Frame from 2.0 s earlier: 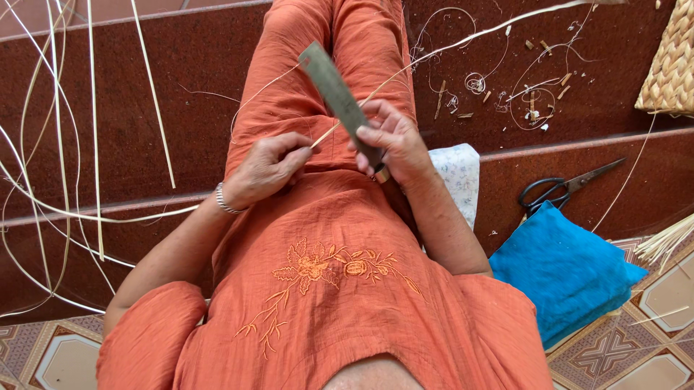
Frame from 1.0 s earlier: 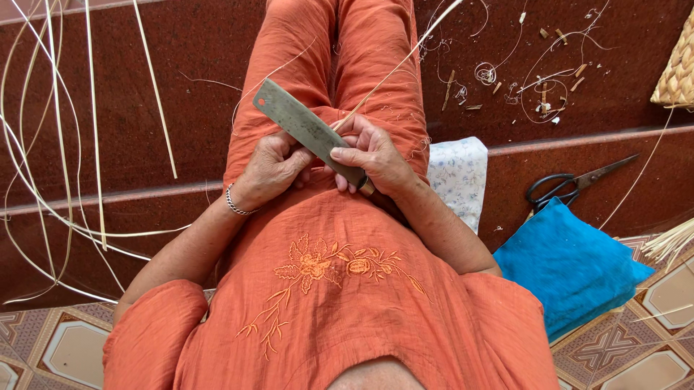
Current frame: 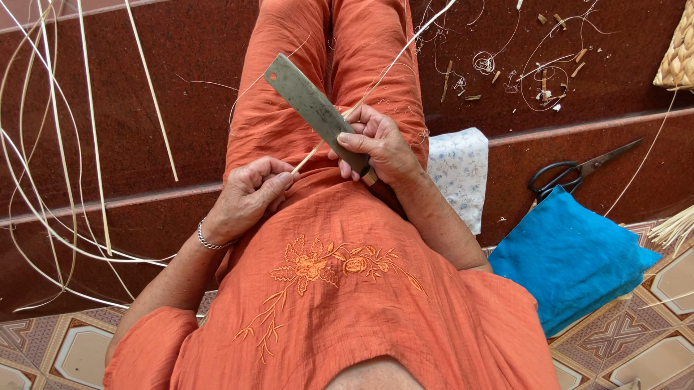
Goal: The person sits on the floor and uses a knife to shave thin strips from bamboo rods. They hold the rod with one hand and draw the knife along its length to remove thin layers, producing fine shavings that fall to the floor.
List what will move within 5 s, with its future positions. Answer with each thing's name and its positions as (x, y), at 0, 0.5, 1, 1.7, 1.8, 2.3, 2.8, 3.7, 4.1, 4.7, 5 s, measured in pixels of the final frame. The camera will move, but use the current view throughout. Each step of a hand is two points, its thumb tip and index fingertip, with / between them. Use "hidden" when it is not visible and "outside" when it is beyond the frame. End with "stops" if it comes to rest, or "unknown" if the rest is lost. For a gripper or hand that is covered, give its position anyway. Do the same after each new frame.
broad-bladed knife with wooden handle: (332, 129) (321, 137) (320, 134) (326, 130) (330, 126) (326, 129) (355, 111) (316, 146) (330, 133) (316, 145) (323, 139)
long thin bamboo strip: (307, 158) (341, 116) (306, 158) (297, 168) (295, 168) (285, 177) (303, 157) (336, 127) (310, 164) (307, 163) (303, 167)
left hand: (288, 178)/(296, 178) (305, 156)/(310, 148) (296, 170)/(300, 172) (270, 196)/(276, 197) (264, 201)/(271, 202) (244, 219)/(251, 219) (270, 200)/(275, 177) (309, 157)/(317, 152) (296, 178)/(298, 178) (301, 169)/(305, 166) (289, 183)/(292, 181)
right hand: (347, 131)/(348, 123) (338, 139)/(337, 127) (333, 140)/(335, 131) (339, 137)/(342, 126) (342, 133)/(345, 123) (340, 135)/(343, 125) (362, 118)/(365, 107) (330, 152)/(331, 138) (339, 143)/(340, 133) (331, 153)/(332, 139) (337, 143)/(339, 131)

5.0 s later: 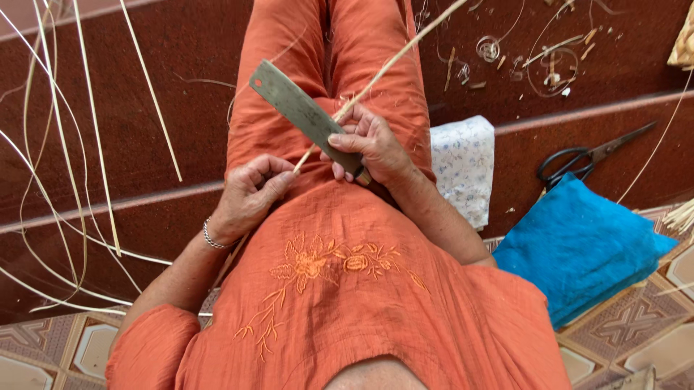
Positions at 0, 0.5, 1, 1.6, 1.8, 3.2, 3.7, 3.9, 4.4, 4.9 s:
broad-bladed knife with wooden handle: (322, 130) (339, 113) (365, 93) (314, 131) (315, 127) (374, 107) (453, 73) (382, 110) (323, 141) (328, 136)
long thin bamboo strip: (304, 159) (306, 163) (321, 139) (331, 108) (333, 106) (325, 117) (332, 121) (324, 122) (341, 121) (313, 162)
left hand: (290, 176)/(294, 174) (278, 198)/(281, 193) (291, 172)/(301, 166) (307, 144)/(315, 140) (309, 145)/(313, 136) (306, 133)/(309, 136) (303, 145)/(311, 152) (304, 144)/(312, 152) (314, 148)/(321, 139) (304, 172)/(307, 174)
right hand: (337, 133)/(338, 121) (348, 125)/(350, 115) (376, 105)/(374, 88) (332, 137)/(333, 112) (332, 135)/(333, 115) (383, 111)/(379, 98) (459, 73)/(452, 51) (390, 121)/(381, 88) (339, 148)/(335, 133) (342, 144)/(342, 133)

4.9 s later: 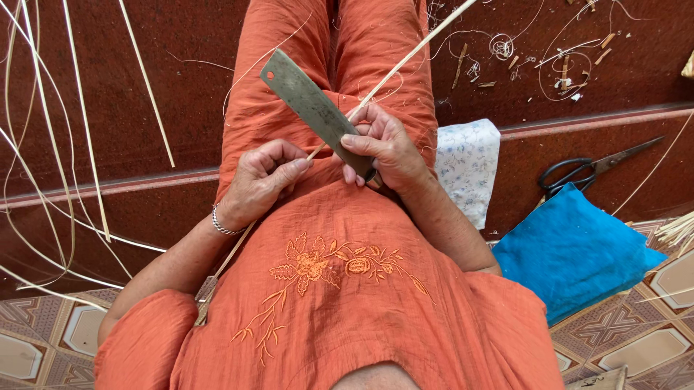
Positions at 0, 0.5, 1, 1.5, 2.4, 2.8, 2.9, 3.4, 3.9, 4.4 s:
broad-bladed knife with wooden handle: (333, 128) (330, 133) (335, 132) (355, 118) (365, 110) (344, 131) (343, 135) (376, 110) (458, 66) (573, 39)
long thin bamboo strip: (316, 153) (312, 161) (309, 169) (306, 167) (323, 143) (328, 148) (326, 152) (311, 162) (310, 158) (263, 158)
left hand: (306, 163)/(308, 164) (298, 178)/(302, 175) (286, 193)/(291, 189) (270, 204)/(275, 199) (297, 170)/(298, 148) (320, 159)/(324, 153) (315, 165)/(317, 159) (288, 186)/(292, 182) (267, 194)/(274, 191) (233, 187)/(241, 185)
right hand: (347, 137)/(348, 124) (347, 143)/(347, 131) (353, 139)/(354, 126) (367, 123)/(371, 112) (369, 115)/(375, 106) (356, 138)/(359, 121) (355, 139)/(357, 123) (377, 118)/(382, 105) (454, 65)/(460, 53) (572, 3)/(571, 4)

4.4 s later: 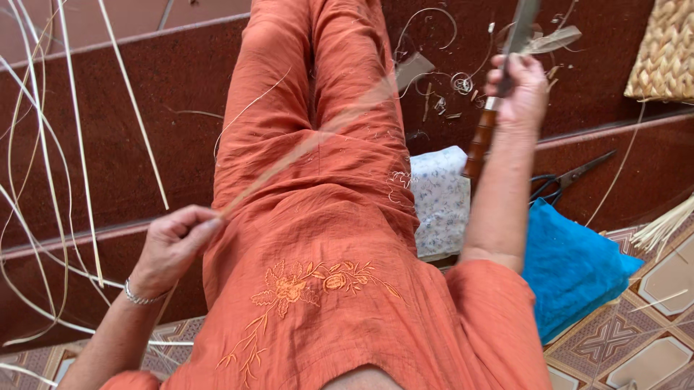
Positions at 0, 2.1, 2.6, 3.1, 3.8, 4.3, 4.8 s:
broad-bladed knife with wooden handle: (504, 76) (467, 194) stops
long thin bamboo strip: (249, 192) hidden (218, 60) (227, 16) (238, 94) (150, 7) outside
right hand: (504, 47)/(504, 48) (397, 195)/(404, 175) unknown

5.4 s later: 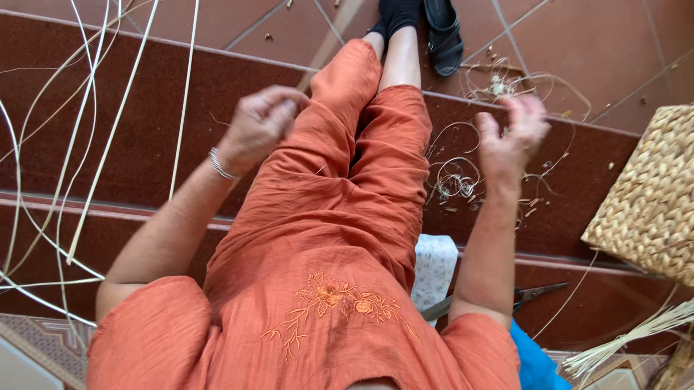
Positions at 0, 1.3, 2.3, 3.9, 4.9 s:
long thin bamboo strip: (314, 67) (455, 19) outside hidden hidden
bundle of thin curling bamboo strips: (71, 146) (71, 146) (71, 146) (72, 157) (59, 107)
left hand: (295, 106)/(307, 104) (219, 141)/(207, 142) unknown
right hand: (480, 116)/(492, 99) (502, 50)/(490, 64) (283, 105)/(280, 95) (240, 147)/(237, 138) (200, 130)/(202, 118)

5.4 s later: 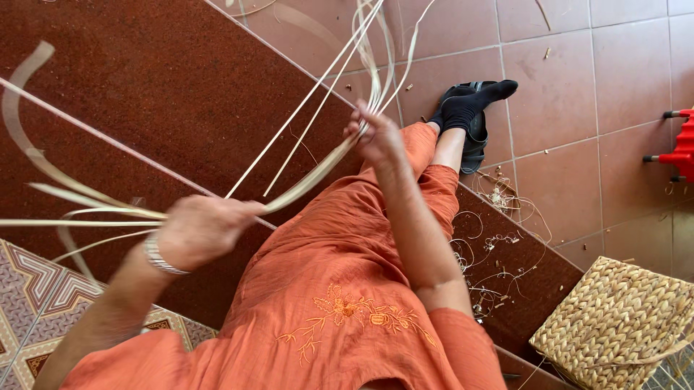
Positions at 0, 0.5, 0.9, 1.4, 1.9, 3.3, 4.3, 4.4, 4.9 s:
bundle of thin curling bamboo strips: (282, 200) (304, 135) (310, 166) outside (79, 118) (184, 46) stops
pair of long straight bamboo rods: (304, 101) (304, 101) (304, 101) (304, 101) (304, 101) (441, 92) (620, 187) (614, 197) (608, 185)
left hand: (251, 217)/(260, 210) (95, 216)/(99, 211) (132, 208)/(132, 203) (4, 129)/(6, 126) (60, 133)/(54, 139) (342, 133)/(342, 135) (435, 187)/(434, 188) (431, 196)/(431, 197) (423, 204)/(419, 207)
right hand: (358, 88)/(347, 84) (513, 20)/(506, 20) (540, 131)/(521, 127) outside (410, 136)/(399, 135) (401, 183)/(391, 179) (398, 238)/(394, 238) (404, 237)/(399, 237) (399, 236)/(410, 230)

